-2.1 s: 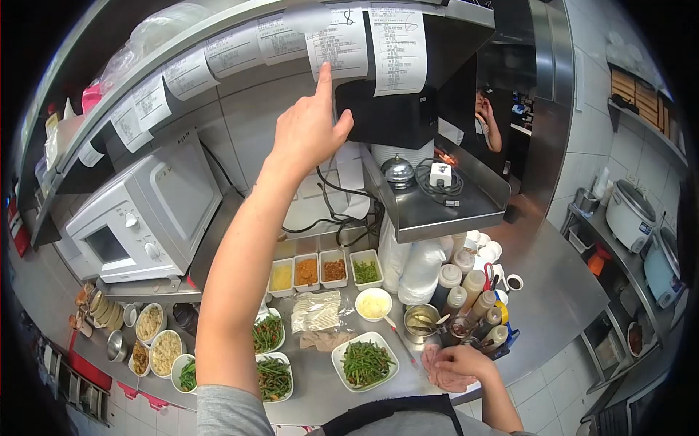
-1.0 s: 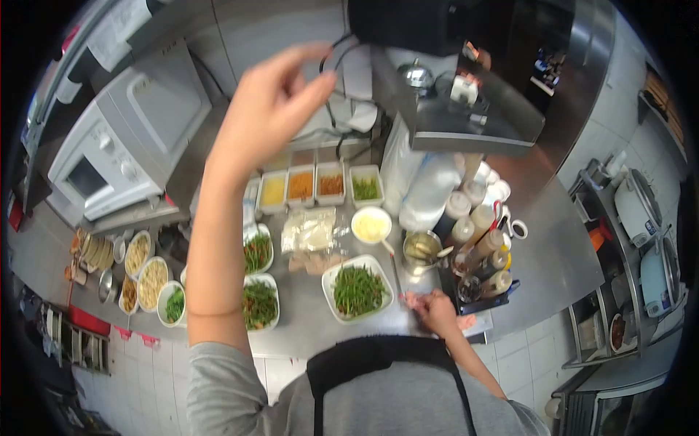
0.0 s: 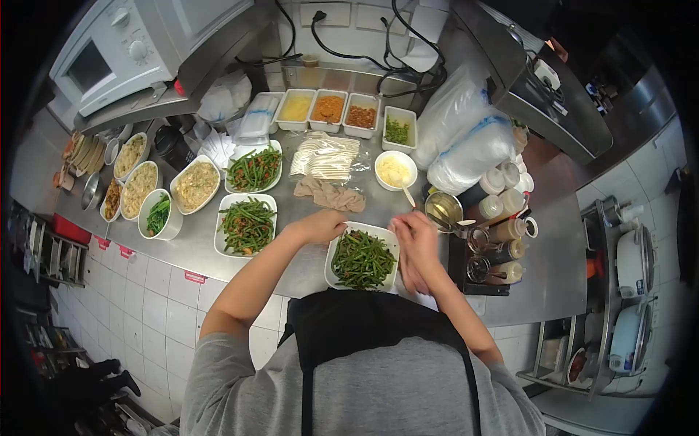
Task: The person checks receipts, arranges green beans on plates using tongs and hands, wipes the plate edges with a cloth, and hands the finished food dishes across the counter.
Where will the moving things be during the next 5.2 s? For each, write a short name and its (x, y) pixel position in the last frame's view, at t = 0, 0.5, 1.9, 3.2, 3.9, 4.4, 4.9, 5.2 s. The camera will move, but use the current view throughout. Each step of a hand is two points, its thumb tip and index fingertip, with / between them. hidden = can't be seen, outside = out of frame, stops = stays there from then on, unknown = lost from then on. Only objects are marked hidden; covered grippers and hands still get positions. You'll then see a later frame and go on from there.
white square plate of plain green beans: (363, 258) (364, 257) (357, 250) (362, 257) (351, 252) (351, 256) (345, 257) (339, 251)
pink cloth: (415, 267) (408, 245) (407, 261) (425, 259) (409, 264) (426, 259) (421, 265) (422, 263)
left hand: (345, 228)/(341, 230) (348, 229)/(347, 226) (338, 221)/(337, 219) (346, 224)/(355, 225) (350, 216)/(358, 216) (332, 224)/(340, 220) (326, 227)/(325, 227) (305, 238)/(312, 238)
right hand: (397, 223)/(398, 220) (358, 222)/(358, 219) (395, 241)/(398, 239) (390, 247)/(399, 248) (381, 243)/(394, 237) (382, 250)/(392, 257) (390, 263)/(390, 262) (386, 269)/(380, 259)

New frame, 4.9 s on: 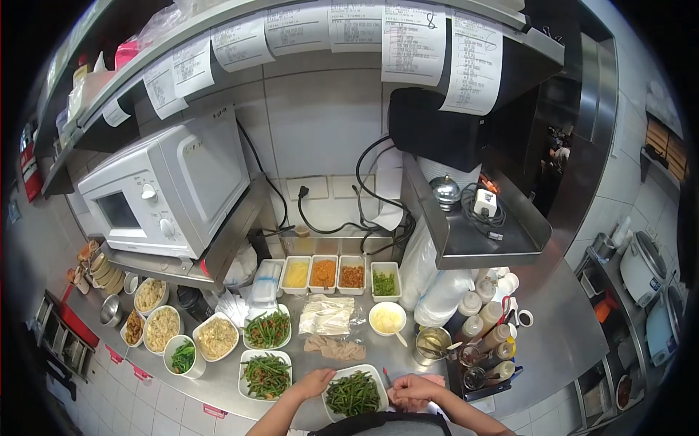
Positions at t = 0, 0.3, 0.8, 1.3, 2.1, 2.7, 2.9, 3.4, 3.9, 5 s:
white square plate of plain green beans: (354, 395) (348, 391) (395, 372) (386, 373) (351, 386) (337, 370) stops
white square plate of green beans with minced meat: (265, 375) (265, 375) (265, 375) (265, 375) (265, 375) (265, 375) (256, 380) (254, 389) (284, 388) (352, 382)
pink cloth: (421, 389) (422, 387) (404, 403) (402, 405) (410, 380) (410, 382) (406, 396) (388, 398) (400, 392) (407, 396)
red pen: (387, 377) (387, 377) (387, 377) (387, 377) (387, 377) (387, 377) (387, 377) (387, 377) (343, 416) (398, 364)
left hand: (334, 373)/(334, 373) (318, 383)/(324, 383) (357, 370)/(363, 364) (349, 371)/(355, 365) (317, 395)/(322, 389) (280, 397)/(298, 393) (277, 395)/(277, 390) (266, 408)/(255, 394) (281, 412)/(274, 394) (318, 409)/(318, 384)
right hand: (393, 394)/(393, 393) (392, 399)/(385, 392) (419, 360)/(398, 359) (417, 358)/(391, 360) (395, 371)/(387, 372) (410, 377)/(413, 375) (411, 374)/(412, 378) (386, 403)/(387, 396) (365, 413)/(366, 409) (407, 396)/(406, 392)

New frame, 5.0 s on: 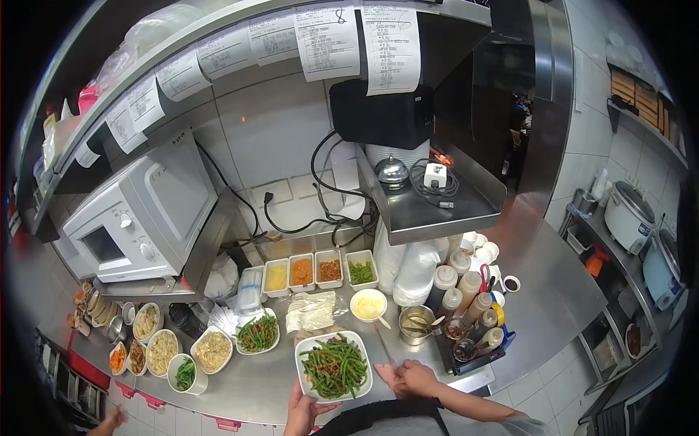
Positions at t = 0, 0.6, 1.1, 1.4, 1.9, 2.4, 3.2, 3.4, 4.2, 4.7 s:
white square plate of green beans with minced meat: (334, 367) (341, 359) (345, 367) (361, 377) (369, 376) (332, 355) (328, 339) (330, 334) (325, 338) (328, 331)
pink cloth: (400, 377) (382, 374) (386, 361) (371, 348) (353, 340) (387, 341) (367, 355) (368, 347) (365, 345) (371, 351)
left hand: (312, 402)/(310, 377) (321, 396)/(313, 364) (320, 400)/(313, 367) (326, 403)/(326, 370) (335, 395)/(337, 363) (313, 384)/(306, 357) (319, 369)/(311, 348) (325, 366)/(311, 345) (316, 365)/(320, 345) (327, 358)/(332, 340)
right hand: (399, 377)/(398, 373) (378, 338)/(377, 339) (366, 340)/(368, 338) (360, 346)/(364, 344) (343, 349)/(346, 345) (380, 327)/(375, 321) (365, 354)/(364, 351) (366, 344)/(365, 341) (355, 340)/(353, 336) (365, 333)/(363, 329)

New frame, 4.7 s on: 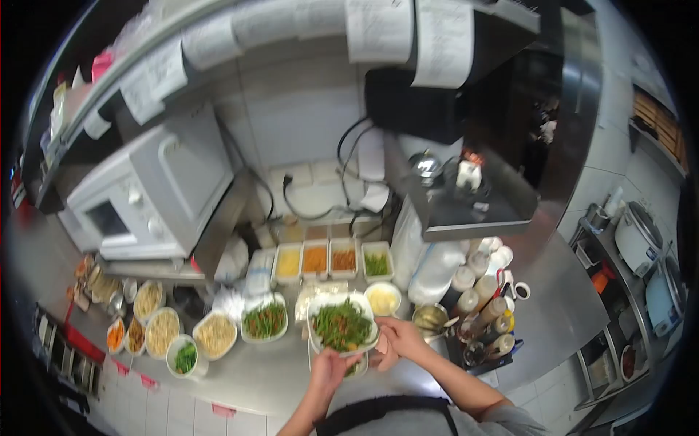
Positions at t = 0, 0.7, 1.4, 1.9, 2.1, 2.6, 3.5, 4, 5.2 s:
white square plate of plain green beans: (341, 358) (341, 358) (341, 358) (341, 358) (341, 358) (341, 358) (341, 358) (338, 355) (560, 304)
white square plate of green beans with minced meat: (342, 325) (335, 331) (413, 358) (416, 358) (408, 356) (281, 367) (301, 345) (276, 344) (520, 320)
pink cloth: (384, 349) (397, 356) hidden hidden hidden (400, 361) stops
metal sauce spoon: hidden hidden (481, 326) (456, 333) (434, 342) (356, 343) (484, 332) hidden hidden
left hand: (338, 353)/(344, 333) (324, 363)/(335, 343) (391, 378)/(407, 370) (395, 378)/(410, 370) (387, 377)/(403, 368) (275, 396)/(283, 377) (286, 377)/(299, 356) (261, 378)/(276, 356) (502, 331)/(508, 325)
right hand: (380, 329)/(378, 325) (395, 376)/(397, 365) (487, 327)/(487, 325) (483, 336)/(482, 332) (463, 341)/(461, 338) (379, 338)/(375, 334) (492, 326)/(494, 322) (368, 369)/(370, 353) (565, 317)/(574, 312)

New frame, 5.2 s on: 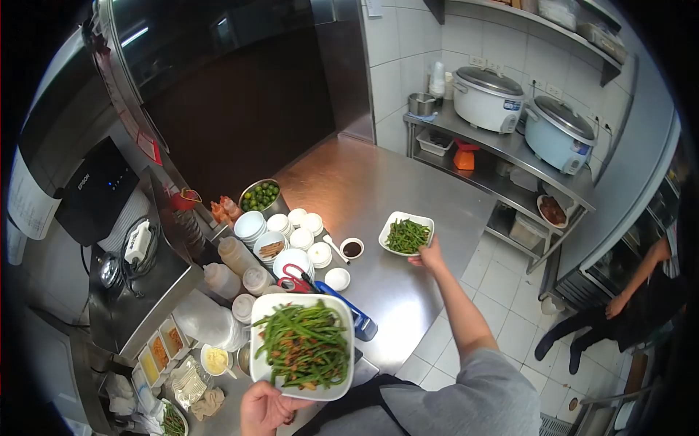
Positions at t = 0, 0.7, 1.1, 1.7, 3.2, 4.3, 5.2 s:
white square plate of plain green beans: (406, 235) (369, 203) stops
white square plate of green beans with minced meat: (303, 346) (378, 275) (425, 231) (408, 217) stops
left hand: (265, 389)/(290, 360) (356, 295)/(357, 283) (293, 359)/(307, 330) (54, 300)/(67, 311) unknown
right hand: (419, 247)/(432, 232) (406, 244)/(387, 250) (440, 230)/(437, 225) (434, 234)/(434, 233) unknown

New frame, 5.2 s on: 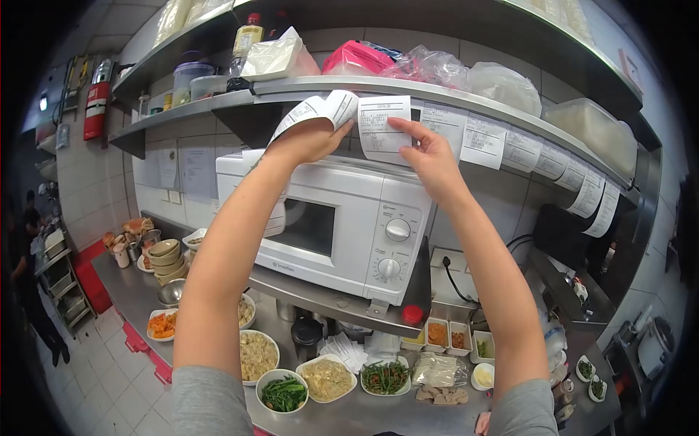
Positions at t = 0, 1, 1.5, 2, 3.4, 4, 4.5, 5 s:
bunch of paper receipts: (315, 118) (277, 192) (314, 248) (316, 220) (397, 177) outside outside hidden
short printed receipt: (384, 129) (329, 113) (329, 113) (329, 113) (329, 113) (329, 113) hidden hidden
short printed receipt: hidden hidden (299, 199) (324, 191) (370, 119) (370, 119) hidden hidden
white paper receipt: hidden hidden hidden hidden (223, 231) outside hidden hidden
left hand: (350, 124)/(340, 114) (295, 197)/(301, 177) (269, 178)/(311, 176) (304, 194)/(332, 190) (220, 235)/(229, 214) outside unknown
right hand: (402, 153)/(389, 124) (309, 171)/(311, 137) (362, 270)/(344, 266) (335, 207)/(333, 202) (377, 172)/(393, 163) outside outside unknown

